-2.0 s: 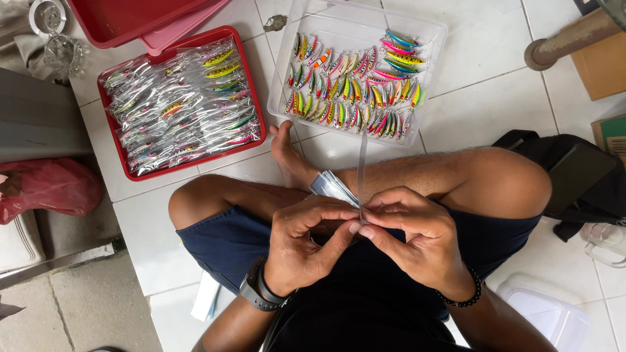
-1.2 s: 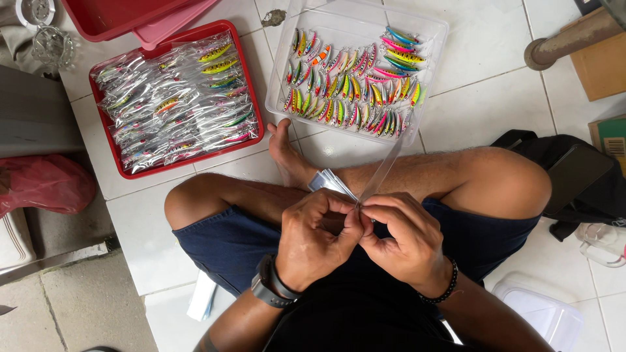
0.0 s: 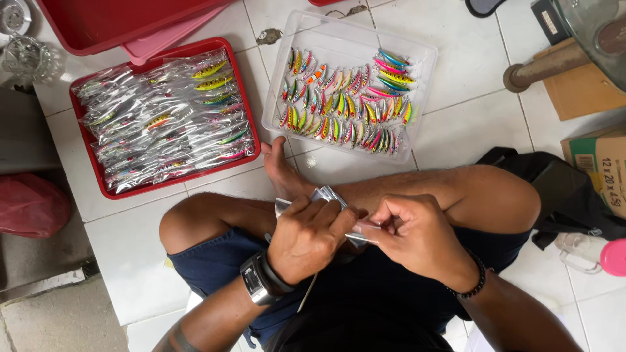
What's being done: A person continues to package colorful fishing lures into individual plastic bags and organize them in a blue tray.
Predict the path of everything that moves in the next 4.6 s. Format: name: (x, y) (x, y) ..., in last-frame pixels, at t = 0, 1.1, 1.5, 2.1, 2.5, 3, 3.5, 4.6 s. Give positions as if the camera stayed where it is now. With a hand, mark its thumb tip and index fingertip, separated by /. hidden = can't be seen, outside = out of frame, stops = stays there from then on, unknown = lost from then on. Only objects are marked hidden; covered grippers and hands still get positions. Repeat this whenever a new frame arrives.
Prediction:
clear plastic bag: (328, 219) (366, 224) (334, 144) (333, 139) (325, 151) (324, 178) (330, 207) (342, 226)
blue and yellow fishing lure: (393, 61) (393, 61) (393, 61) (387, 63) (395, 50) (422, 86) (243, 344) outside
left hand: (346, 219)/(350, 220) (365, 212)/(354, 196) (384, 211)/(382, 217) (343, 191)/(396, 207) (340, 196)/(380, 221) (346, 179)/(320, 160) (336, 213)/(320, 188) (348, 242)/(324, 208)
right hand: (361, 234)/(374, 236) (426, 99)/(419, 101) (423, 69)/(416, 74) (402, 71)/(406, 71) (411, 60)/(419, 56) (496, 82)/(473, 61) (453, 239)/(417, 188) (376, 229)/(375, 196)

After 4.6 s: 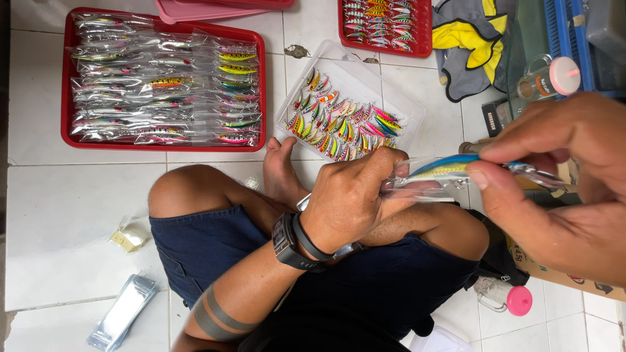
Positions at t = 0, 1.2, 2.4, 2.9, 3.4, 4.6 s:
clear plastic bag: (416, 186) (420, 181) (423, 209) (423, 222) (413, 217) (399, 220)
blue and yellow fishing lure: (469, 166) (489, 164) (481, 190) (491, 205) (472, 202) (450, 203)
left hand: (422, 197)/(397, 172) (428, 194)/(401, 162) (421, 241)/(432, 192) (421, 261)/(441, 198) (410, 252)/(432, 210) (423, 215)/(418, 212)
right hand: (480, 173)/(496, 144) (504, 181)/(521, 175) (482, 196)/(495, 190) (484, 205)/(498, 202) (482, 204)/(491, 199) (460, 197)/(455, 193)

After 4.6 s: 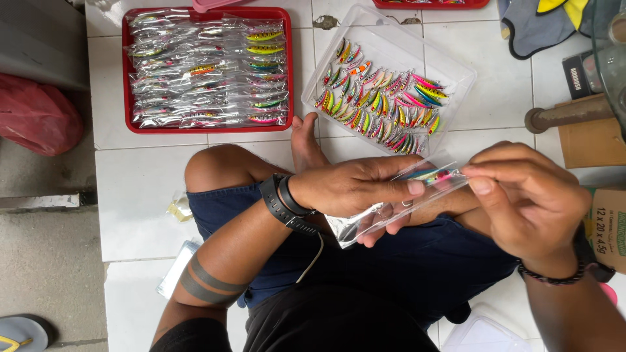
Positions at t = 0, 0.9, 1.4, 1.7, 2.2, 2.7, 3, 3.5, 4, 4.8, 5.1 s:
clear plastic bag: (399, 198) (400, 207) (409, 199) (432, 180) (313, 146) (246, 46) (248, 64) (240, 55) hidden hidden hidden
blue and yellow fishing lure: (423, 178) (410, 199) (409, 187) (357, 171) (300, 152) (250, 52) hidden hidden hidden hidden hidden
clear plastic bag: hidden hidden hidden hidden hidden hidden hidden (355, 200) (348, 204) (359, 213) (353, 210)
left hand: (420, 192)/(426, 190) (400, 240)/(421, 217) (436, 205)/(445, 205) (435, 204)/(459, 199) (319, 150)/(336, 145) (248, 52)/(247, 45) (247, 74)/(235, 71) (284, 84)/(262, 49) (318, 204)/(317, 196) (361, 231)/(362, 229) (365, 236)/(368, 224)
right hand: (475, 173)/(472, 168) (473, 195)/(477, 190) (472, 193)/(449, 175) (443, 190)/(411, 198) (332, 153)/(328, 132) (307, 58)/(307, 13) (365, 134)/(363, 120) (353, 198)/(359, 184) (364, 201)/(363, 201) (364, 231)/(368, 222) (360, 233)/(365, 224)

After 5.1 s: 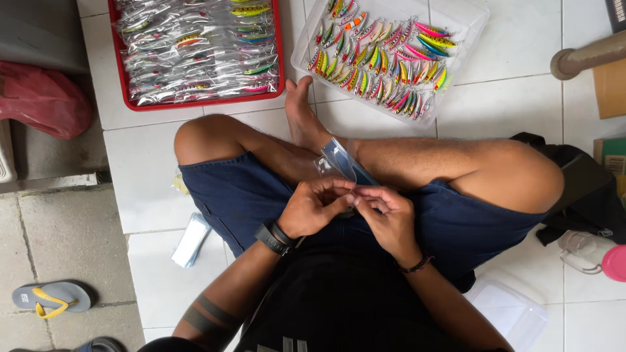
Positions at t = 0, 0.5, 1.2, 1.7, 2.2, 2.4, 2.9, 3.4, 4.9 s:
clear plastic bag: (342, 176) (345, 163) (348, 157) (359, 171) (378, 158) (387, 163) (360, 136) (355, 120) (414, 33)
left hand: (354, 202)/(358, 189) (357, 194)/(357, 177) (359, 183)/(363, 173) (363, 183)/(360, 184) (361, 189)/(356, 188) (388, 190)/(390, 155) (406, 142)/(401, 134) (403, 120)/(388, 118) (479, 60)/(458, 116)
right hand: (352, 199)/(357, 190) (361, 193)/(360, 184) (361, 189)/(361, 179) (369, 186)/(369, 186) (410, 168)/(403, 164) (423, 171)/(420, 167) (395, 162)/(400, 156) (392, 139)/(408, 149) (457, 23)/(448, 22)

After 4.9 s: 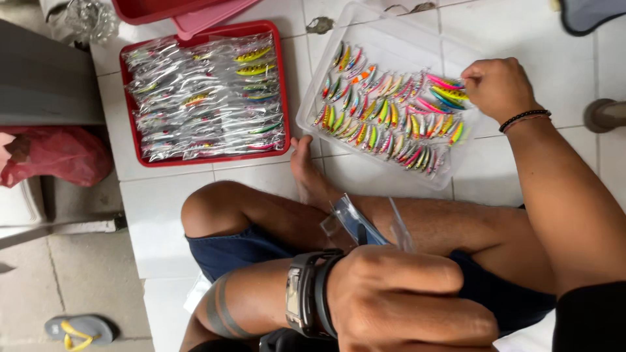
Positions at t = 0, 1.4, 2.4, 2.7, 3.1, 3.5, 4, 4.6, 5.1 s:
clear plastic bag: (399, 230) (352, 206) (331, 284) (339, 280) (348, 269) (370, 251) (371, 244) (357, 290) (375, 320)
pink rainbow fishing lure: (445, 83) (504, 213) outside outside (258, 345) (305, 320) (311, 311) (402, 278) (365, 348)
left hand: (463, 340)/(447, 341) (369, 190)/(329, 207) (337, 280)/(321, 261) (342, 286)/(332, 255) (353, 274)/(335, 244) (377, 255)/(354, 230) (380, 250)/(355, 226) (345, 314)/(380, 263) (358, 340)/(418, 304)
right hand: (473, 77)/(463, 75) (570, 199)/(558, 151) (407, 315)/(421, 263) (374, 293)/(378, 280) (365, 276)/(374, 263) (402, 258)/(427, 242) (430, 285)/(442, 267) (498, 263)/(531, 267) (468, 283)/(494, 294)

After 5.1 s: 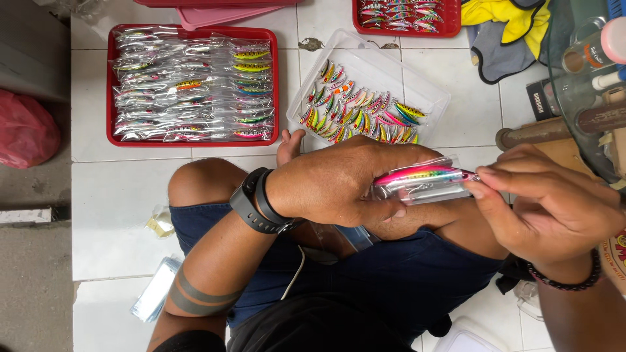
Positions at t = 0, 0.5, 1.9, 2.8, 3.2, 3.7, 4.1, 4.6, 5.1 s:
clear plastic bag: (416, 186) (411, 180) (334, 104) (231, 50) (216, 58) (231, 59) hidden hidden hidden
pink rainbow fishing lure: (425, 176) (423, 175) (316, 129) (237, 56) hidden hidden hidden hidden hidden
clear plastic bag: hidden hidden hidden hidden hidden (333, 208) (336, 219) (313, 224) (322, 179)
left hand: (401, 207)/(449, 164) (406, 214)/(439, 158) (351, 140)/(340, 131) (225, 56)/(213, 36) (232, 71)/(204, 60) (245, 80)/(230, 56) (322, 208)/(321, 204) (312, 223)/(314, 219) (343, 217)/(343, 210)
right hand: (469, 169)/(489, 168) (478, 173)/(489, 168) (354, 104)/(340, 111) (278, 77)/(279, 60) (315, 140)/(315, 126) (339, 213)/(342, 207) (343, 218)/(342, 216) (327, 218)/(326, 210) (345, 222)/(349, 211)

